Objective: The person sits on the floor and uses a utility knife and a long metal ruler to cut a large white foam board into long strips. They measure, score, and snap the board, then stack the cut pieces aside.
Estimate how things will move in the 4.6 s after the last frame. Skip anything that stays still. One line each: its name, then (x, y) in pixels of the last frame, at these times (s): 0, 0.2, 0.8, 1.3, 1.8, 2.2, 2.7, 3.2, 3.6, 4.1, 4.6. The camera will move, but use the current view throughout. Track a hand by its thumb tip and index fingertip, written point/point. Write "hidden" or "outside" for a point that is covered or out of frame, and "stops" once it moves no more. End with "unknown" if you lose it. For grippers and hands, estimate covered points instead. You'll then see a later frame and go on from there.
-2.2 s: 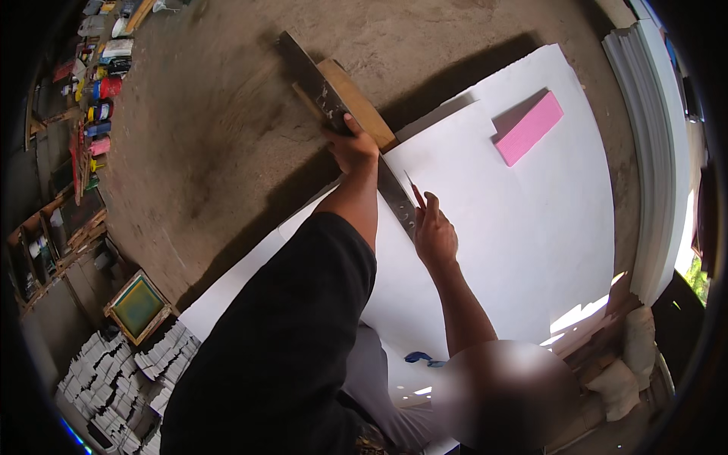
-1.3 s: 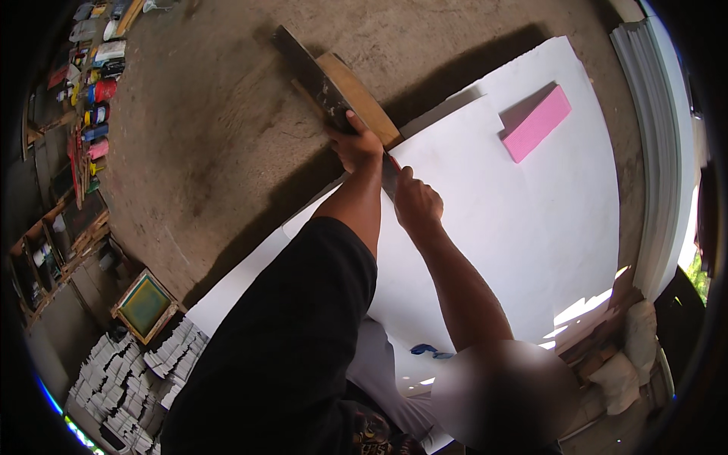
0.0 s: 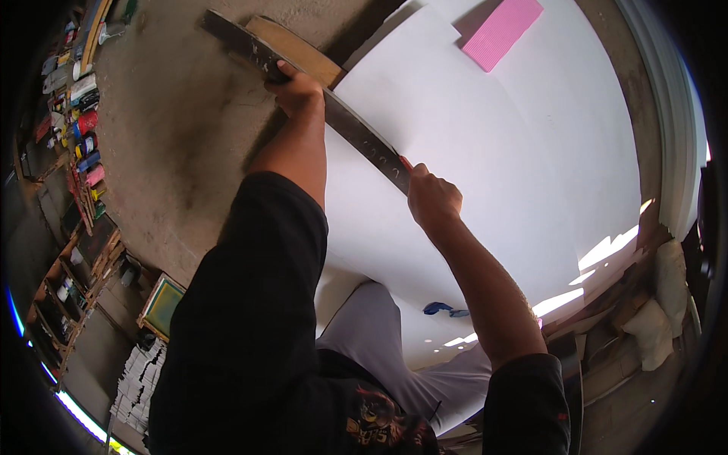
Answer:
red utility knife: (406, 164) (432, 195) (481, 256) (509, 291) (508, 286) (503, 280) (503, 281) (505, 285) (515, 304) (532, 327) (545, 331)
long metal ruler: (384, 159) (396, 176) (414, 210) (410, 214) (461, 241) (476, 260) (470, 256) (470, 261) (470, 265) (457, 258) (465, 257)
left hand: (281, 62)/(267, 84) (274, 62)/(268, 85) (255, 55)/(255, 60) (237, 37)/(230, 37) (448, 147)/(437, 117) (481, 211)/(488, 190) (477, 209)/(485, 186) unknown
right hand: (420, 188)/(425, 188) (446, 217)/(449, 216) (492, 274)/(494, 273) (515, 300)/(519, 302) (515, 302)/(516, 298) (507, 293)/(508, 290) (506, 294)/(506, 293) (509, 299)/(510, 296) (520, 317)/(521, 313) (535, 335)/(537, 335) (547, 337)/(549, 338)

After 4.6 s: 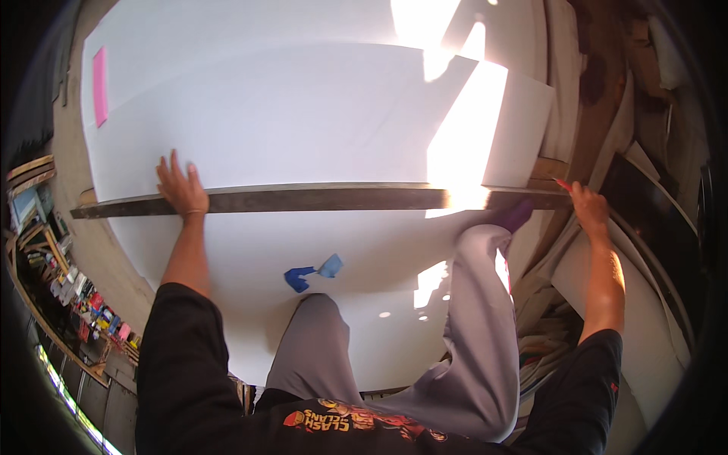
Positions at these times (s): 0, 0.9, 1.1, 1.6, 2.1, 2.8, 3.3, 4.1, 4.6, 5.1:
red utility knife: (564, 185) (323, 181) (323, 179) (297, 165) (300, 194) (126, 181) (143, 149) (189, 184) stops
long metal ruler: (301, 198) (270, 192) (276, 187) (285, 169) (272, 193) (275, 239) stops
large white foam board: (301, 245) (301, 245) (301, 245) (301, 245) (301, 245) (249, 164) (262, 167) (281, 178) (278, 181) (277, 186)
left hand: (193, 162)/(174, 149) (217, 161)/(200, 142) (219, 156)/(204, 137) (224, 150)/(211, 130) (247, 232)/(237, 221) (110, 181)/(111, 181) (126, 183)/(122, 192) (169, 190)/(165, 179) (169, 196)/(162, 184) (169, 198)/(162, 185)
right hand: (573, 191)/(578, 189) (333, 188)/(333, 177) (331, 185)/(333, 177) (297, 173)/(305, 169) (301, 207)/(308, 202) (132, 187)/(139, 177) (147, 160)/(160, 153) (197, 192)/(204, 186) (192, 186)/(197, 178) (193, 187)/(195, 182)

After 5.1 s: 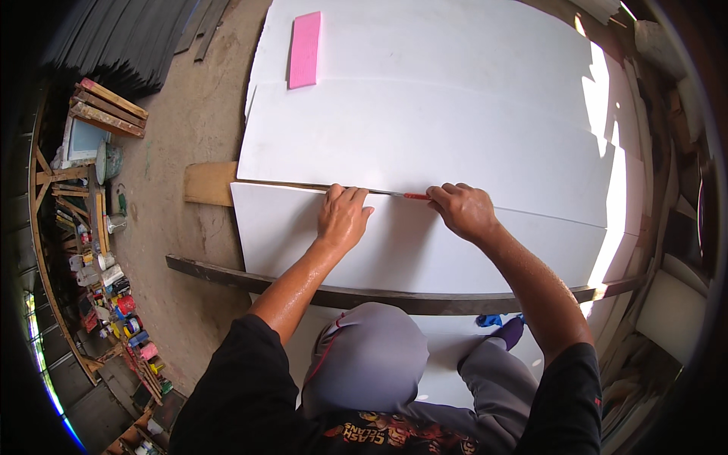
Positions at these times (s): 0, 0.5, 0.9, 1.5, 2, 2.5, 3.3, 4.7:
red utility knife: (417, 197) (438, 198) (505, 202) (470, 202) (477, 201) (550, 215) (554, 217) (542, 217)
large white foam board: (415, 247) (415, 247) (429, 249) (444, 254) (452, 253) (458, 254) (485, 264) (514, 274)
left hand: (370, 211)/(364, 193) (369, 210)/(363, 193) (410, 212)/(392, 203) (410, 217)/(401, 204) (406, 215)/(400, 199) (404, 218)/(391, 198) (494, 227)/(478, 214) (499, 233)/(497, 215)
right hand: (433, 202)/(438, 197) (459, 203)/(460, 200) (518, 212)/(522, 209) (486, 209)/(488, 203) (497, 205)/(493, 203) (565, 220)/(563, 218) (566, 222)/(566, 217) (556, 221)/(551, 212)

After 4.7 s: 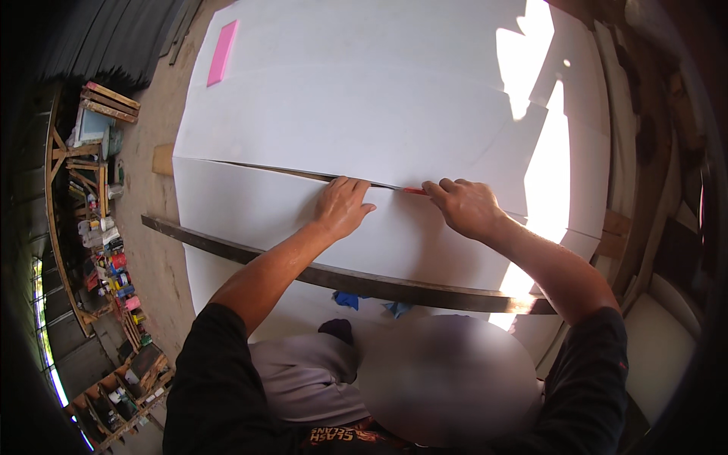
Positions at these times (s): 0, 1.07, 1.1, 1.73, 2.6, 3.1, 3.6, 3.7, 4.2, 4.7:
red utility knife: (416, 191) (508, 206) (506, 207) (502, 210) (574, 226) (574, 233) (621, 253) (614, 245) (434, 241) (412, 247)
long white foam strip: (353, 125) (353, 125) (353, 125) (353, 125) (353, 125) (353, 125) (353, 125) (353, 125) (353, 125) (392, 106)
large white foam board: (353, 248) (401, 254) (404, 254) (406, 256) (383, 240) (393, 239) (394, 239) (388, 238) (352, 227) (352, 227)
left hand: (370, 207)/(365, 188) (446, 219)/(430, 204) (447, 220)/(431, 205) (443, 222)/(430, 205) (502, 233)/(492, 213) (502, 236)/(496, 218) (501, 236)/(497, 212) (496, 232)/(494, 209) (384, 213)/(384, 184) (343, 175)/(337, 155)
right hand: (437, 198)/(433, 187) (529, 217)/(527, 207) (527, 218)/(526, 208) (526, 217)/(521, 211) (594, 237)/(588, 224) (590, 242)/(586, 232) (626, 259)/(628, 253) (620, 256)/(623, 247) (449, 255)/(450, 238) (452, 184)/(456, 152)

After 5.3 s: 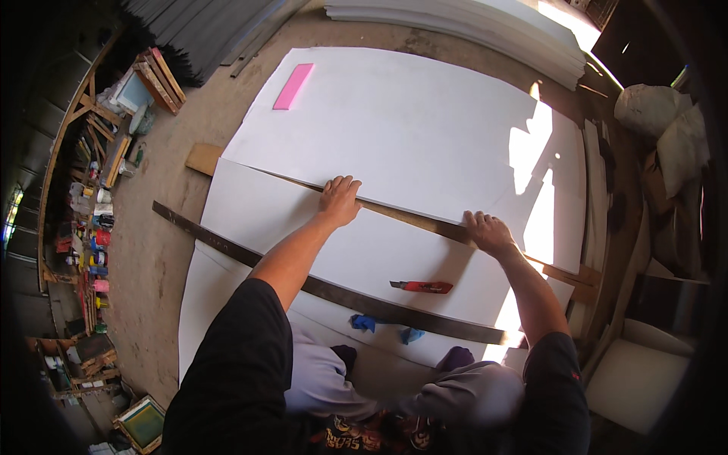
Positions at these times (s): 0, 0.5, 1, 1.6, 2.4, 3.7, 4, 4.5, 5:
long white foam strip: (415, 176) (435, 182) (428, 246) (367, 82) outside (462, 15) (453, 10) (438, 5) (446, 4)
left hand: (359, 204)/(358, 183) (375, 167)/(385, 158) (281, 225)/(289, 211) (67, 73)/(78, 70) outside (381, 17)/(389, 3) stops
right hand: (471, 230)/(472, 214) (523, 221)/(524, 209) (603, 314)/(605, 296) unknown

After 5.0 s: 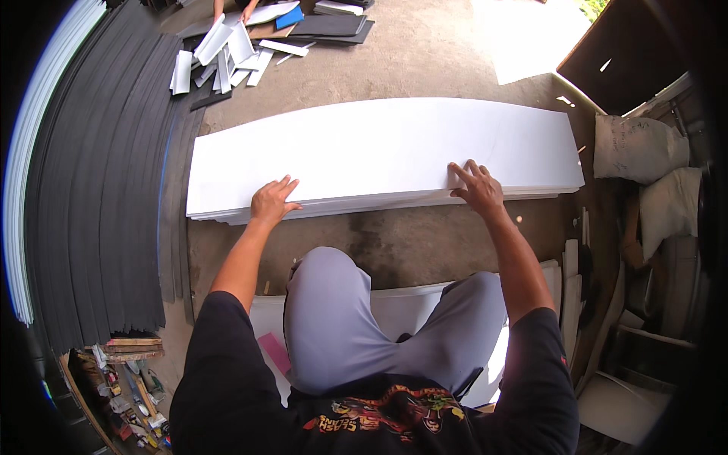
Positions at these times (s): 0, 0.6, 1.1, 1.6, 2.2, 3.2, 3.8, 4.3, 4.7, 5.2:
long white foam strip: (381, 148) (409, 148) (568, 175) stops
large white foam board: (418, 433) (418, 433) (418, 433) (418, 433) (418, 433) (418, 433) (401, 441) (398, 432) (399, 420) (378, 423)
left hand: (300, 209)/(296, 180) (310, 204)/(294, 186) (498, 257)/(523, 237) (451, 400)/(473, 407) (412, 409)/(437, 423) (411, 410)/(433, 416) (437, 403)/(432, 414) (453, 394)/(445, 401) (460, 381)/(452, 387) (375, 394)/(374, 399)
right hand: (455, 194)/(453, 166) (450, 192)/(447, 164) (504, 260)/(525, 235) (450, 417)/(472, 417) (396, 440)/(397, 454) (395, 448)/outside (364, 413)/(368, 426) (383, 404)/(381, 418) (389, 383)/(385, 402) (314, 364)/(294, 374)

